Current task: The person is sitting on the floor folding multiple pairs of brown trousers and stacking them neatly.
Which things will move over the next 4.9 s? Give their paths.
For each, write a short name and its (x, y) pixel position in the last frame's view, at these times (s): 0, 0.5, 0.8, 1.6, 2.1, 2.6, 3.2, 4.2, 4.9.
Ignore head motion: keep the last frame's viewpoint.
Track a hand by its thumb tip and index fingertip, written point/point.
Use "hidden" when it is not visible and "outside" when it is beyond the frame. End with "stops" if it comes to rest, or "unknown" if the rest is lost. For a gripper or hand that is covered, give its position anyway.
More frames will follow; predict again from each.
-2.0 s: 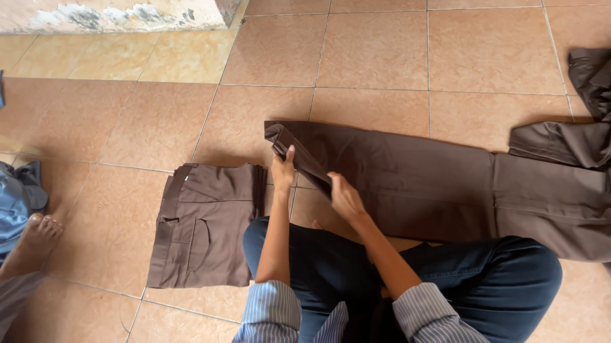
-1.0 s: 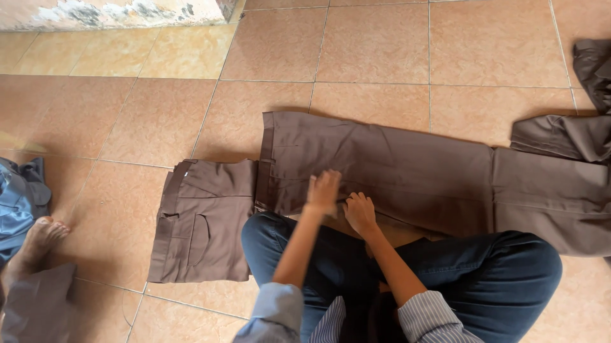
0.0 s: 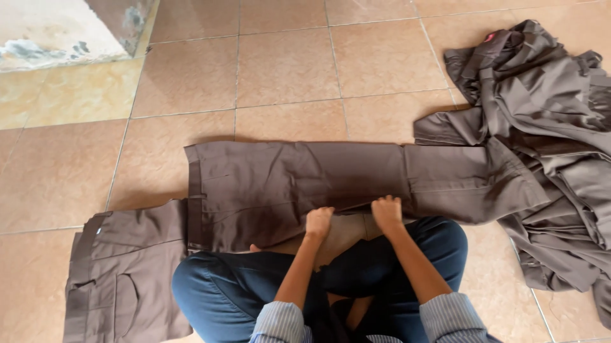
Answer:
brown trousers: (358, 176) (343, 158) (340, 176) (343, 175) (340, 174) (343, 177) (345, 169) (310, 180) (325, 178)
left hand: (327, 214)/(334, 211) (332, 191)/(335, 187) (332, 225)/(326, 199) (286, 216)/(283, 194) (285, 216)/(281, 193) (286, 216)/(277, 196) (329, 189)/(329, 199) (325, 199)/(321, 202) (324, 221)/(309, 200)
right hand: (379, 204)/(379, 209) (389, 163)/(398, 169) (378, 185)/(388, 194) (404, 160)/(406, 157) (403, 170)/(430, 165) (476, 177)/(490, 177) (471, 203)/(478, 204) (373, 175)/(379, 178) (408, 165)/(412, 163)

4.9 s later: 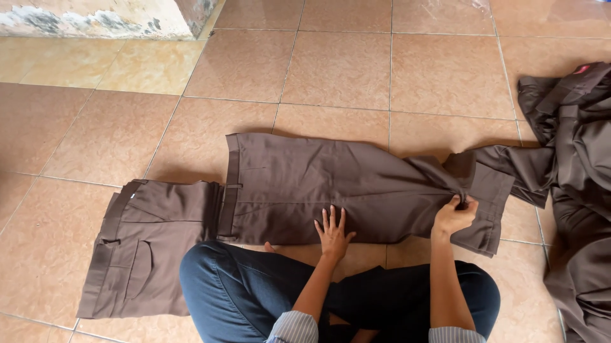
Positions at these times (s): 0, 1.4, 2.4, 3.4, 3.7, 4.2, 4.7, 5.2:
brown trousers: (363, 191) (393, 186) (351, 188) (330, 189) (327, 189) (342, 184) (385, 194) (388, 201)
left hand: (353, 235)/(342, 210) (316, 212)/(311, 224) (271, 200)/(248, 218) (266, 186)/(248, 180) (312, 200)/(296, 191) (352, 237)/(346, 206) (416, 226)/(423, 204) (322, 202)/(306, 183)
right hand: (458, 195)/(463, 194) (429, 204)/(429, 206) (413, 204)/(438, 201) (403, 209)/(438, 210) (400, 210)/(413, 205) (453, 185)/(460, 186) (502, 190)/(540, 189) (420, 230)/(421, 213)

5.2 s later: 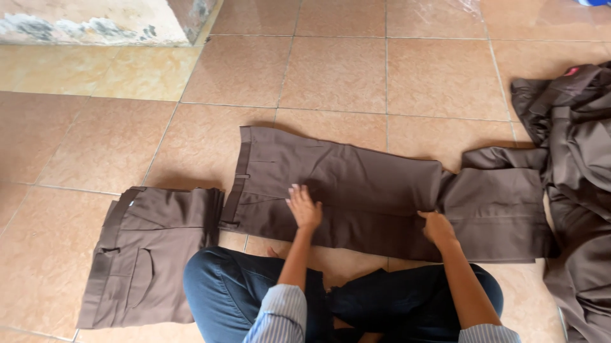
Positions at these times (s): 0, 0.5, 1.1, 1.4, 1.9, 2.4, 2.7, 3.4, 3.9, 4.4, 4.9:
brown trousers: (387, 202) (405, 207) (424, 213) (439, 210) (447, 217) (448, 218) (441, 214) (424, 210) (422, 213) (421, 212) (408, 201)
left hand: (321, 203)/(304, 185) (270, 207)/(257, 193) (293, 195)/(273, 199) (335, 201)/(326, 201) (379, 236)/(377, 226) (373, 261)/(367, 214) (350, 208)/(345, 204) (328, 175)/(328, 173) (327, 138)/(328, 142) (312, 142)/(312, 142) (263, 175)/(248, 161)
right hand: (419, 230)/(419, 213) (436, 209)/(447, 195) (392, 215)/(398, 211) (425, 230)/(436, 224) (353, 195)/(373, 164) (409, 211)/(415, 208) (395, 166)/(420, 156) (351, 172)/(353, 174) (347, 152)/(347, 128) (351, 202)/(354, 202) (358, 233)/(365, 230)

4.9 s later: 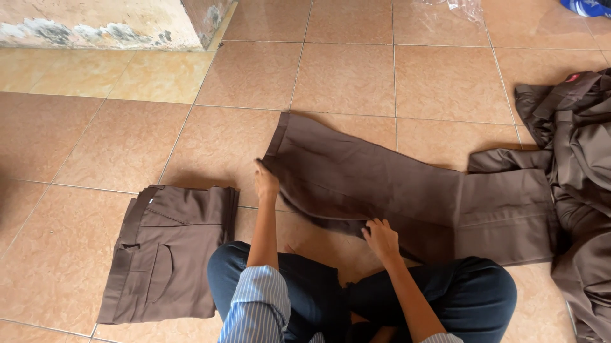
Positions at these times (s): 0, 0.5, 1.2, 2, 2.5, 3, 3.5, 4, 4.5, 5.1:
brown trousers: (411, 198) (407, 197) (417, 200) (365, 155) (367, 104) (346, 184) (349, 185) (352, 188) (362, 192) (360, 192)
left hand: (268, 173)/(253, 160) (347, 217)/(344, 209) (363, 180)/(367, 177) (267, 129)/(274, 125) (240, 114)/(243, 98) (267, 211)/(266, 212) (361, 231)/(348, 208) (362, 235)/(351, 213) (364, 237)/(350, 212) (368, 242)/(351, 209)
right hand: (362, 230)/(369, 228) (365, 210)/(366, 204) (373, 181)/(374, 179) (463, 172)/(460, 171) (534, 116)/(530, 111) (469, 219)/(470, 220) (468, 212)/(478, 222) (483, 182)/(497, 183) (513, 220)/(515, 224) (526, 236)/(524, 236)

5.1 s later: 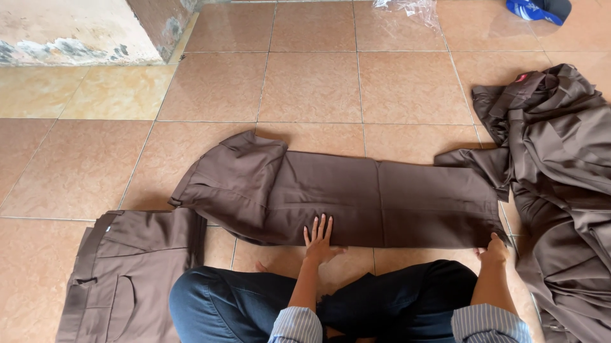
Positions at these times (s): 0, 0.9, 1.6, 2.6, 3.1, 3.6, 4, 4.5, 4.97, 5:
brown trousers: (339, 198) (335, 196) (334, 195) (316, 198) (341, 203) (335, 205) (339, 206) (329, 207) (337, 207) (336, 207)
left hand: (348, 250)/(329, 217) (368, 241)/(359, 214) (341, 217)/(346, 205) (325, 248)/(326, 220) (326, 250)/(326, 221) (243, 210)/(223, 221) (211, 200)/(217, 211) (182, 183)/(179, 184) (174, 212)/(165, 221) (174, 216)/(167, 220)
right hand: (496, 233)/(494, 233) (478, 198)/(474, 198) (431, 211)/(465, 211) (412, 218)/(437, 215) (491, 205)/(521, 207) (478, 242)/(490, 249) (485, 248)/(501, 250) (488, 251)/(495, 246) (526, 217)/(529, 210) (529, 217)/(532, 211)

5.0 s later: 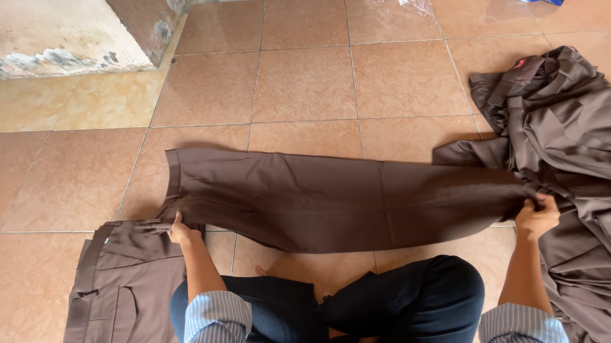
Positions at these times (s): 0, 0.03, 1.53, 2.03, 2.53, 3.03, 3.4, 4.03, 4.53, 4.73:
brown trousers: (339, 202) (339, 202) (342, 200) (319, 197) (318, 197) (321, 202) (311, 203) (304, 202) stops
left hand: (177, 215)/(169, 224) (177, 219)/(170, 223) (281, 217)/(264, 207) (332, 235)/(316, 218) (331, 235)/(315, 219) (335, 221)/(320, 211) (389, 195)/(380, 188) (368, 196)/(355, 193) (361, 204)/(351, 200) (359, 207)/(352, 201)
right hand: (531, 203)/(533, 196) (534, 203)/(537, 197) (481, 222)/(481, 217) (430, 216)/(440, 222) (457, 190)/(465, 189) (464, 190)/(474, 199) (396, 210)/(398, 209) (373, 216)/(376, 212) (368, 223)/(370, 219) (370, 222)/(371, 221)

